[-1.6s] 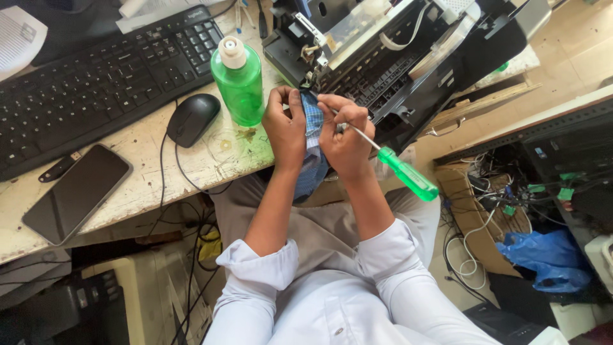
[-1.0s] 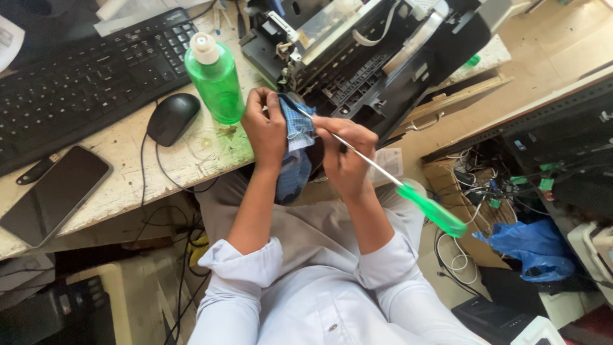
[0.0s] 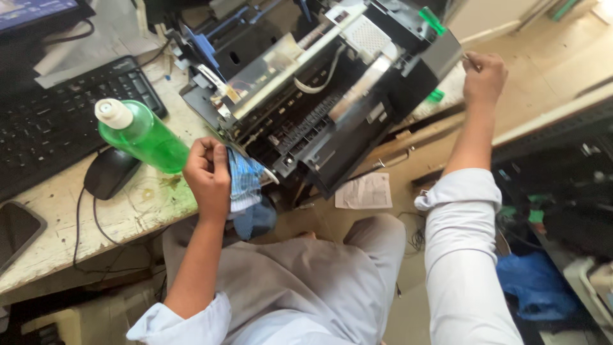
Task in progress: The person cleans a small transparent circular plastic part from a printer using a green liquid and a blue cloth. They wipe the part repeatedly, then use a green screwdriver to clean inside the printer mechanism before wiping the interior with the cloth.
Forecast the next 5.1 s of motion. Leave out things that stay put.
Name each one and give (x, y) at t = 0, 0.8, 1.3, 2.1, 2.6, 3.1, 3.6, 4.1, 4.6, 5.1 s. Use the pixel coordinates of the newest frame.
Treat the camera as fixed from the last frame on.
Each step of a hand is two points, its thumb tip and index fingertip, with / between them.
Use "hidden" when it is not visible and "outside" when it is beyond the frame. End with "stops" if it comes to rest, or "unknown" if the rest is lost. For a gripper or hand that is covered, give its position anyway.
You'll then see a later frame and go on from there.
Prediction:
green-handled long screwdriver: (448, 40) (445, 27) hidden hidden hidden hidden hidden hidden hidden hidden
blue checked cloth: (246, 189) (250, 185) (250, 198) (318, 268) (388, 208) (324, 182) (333, 197) (327, 202) (328, 209) (332, 205)
black ink tank cover: (441, 56) (441, 56) (451, 64) (466, 118) stops
left hand: (220, 143)/(222, 151) (227, 142)/(227, 148) (229, 147)/(230, 152) (325, 233)/(319, 225) (342, 237)/(338, 227) (252, 178)/(248, 177) (245, 136)/(250, 118) (248, 131)/(246, 117) stops
right hand: (464, 61)/(468, 51) (457, 56)/(460, 62) (468, 66)/(472, 54) (401, 286)/(370, 207) (450, 194)/(446, 188) (277, 126)/(287, 117) (298, 108)/(297, 103) (278, 123)/(295, 118) (269, 120)/(266, 110) (272, 120)/(273, 114)

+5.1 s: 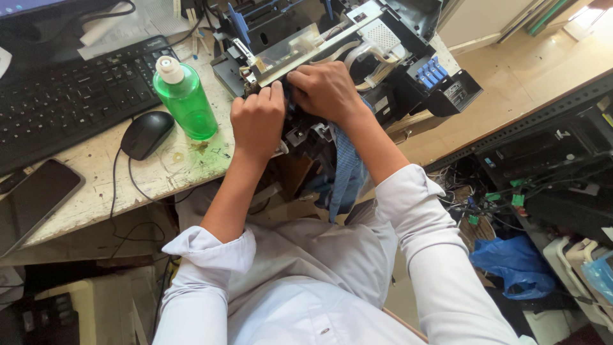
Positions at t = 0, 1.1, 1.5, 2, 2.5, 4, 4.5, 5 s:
blue checked cloth: (346, 165) (343, 167) (343, 171) (354, 153) (343, 171) (393, 170) (386, 169) (376, 164)
left hand: (276, 96)/(275, 82) (256, 119)/(254, 125) (257, 118)/(255, 124) (257, 119)/(255, 126) (258, 118)/(255, 125) (297, 100)/(295, 102) (390, 46)/(389, 36) (394, 48)/(387, 49)
right hand: (295, 89)/(297, 83) (286, 87)/(290, 86) (281, 92)/(283, 87) (320, 68)/(324, 68) (276, 98)/(284, 95) (425, 148)/(419, 145) (401, 159)/(405, 151) (391, 150)/(395, 146)

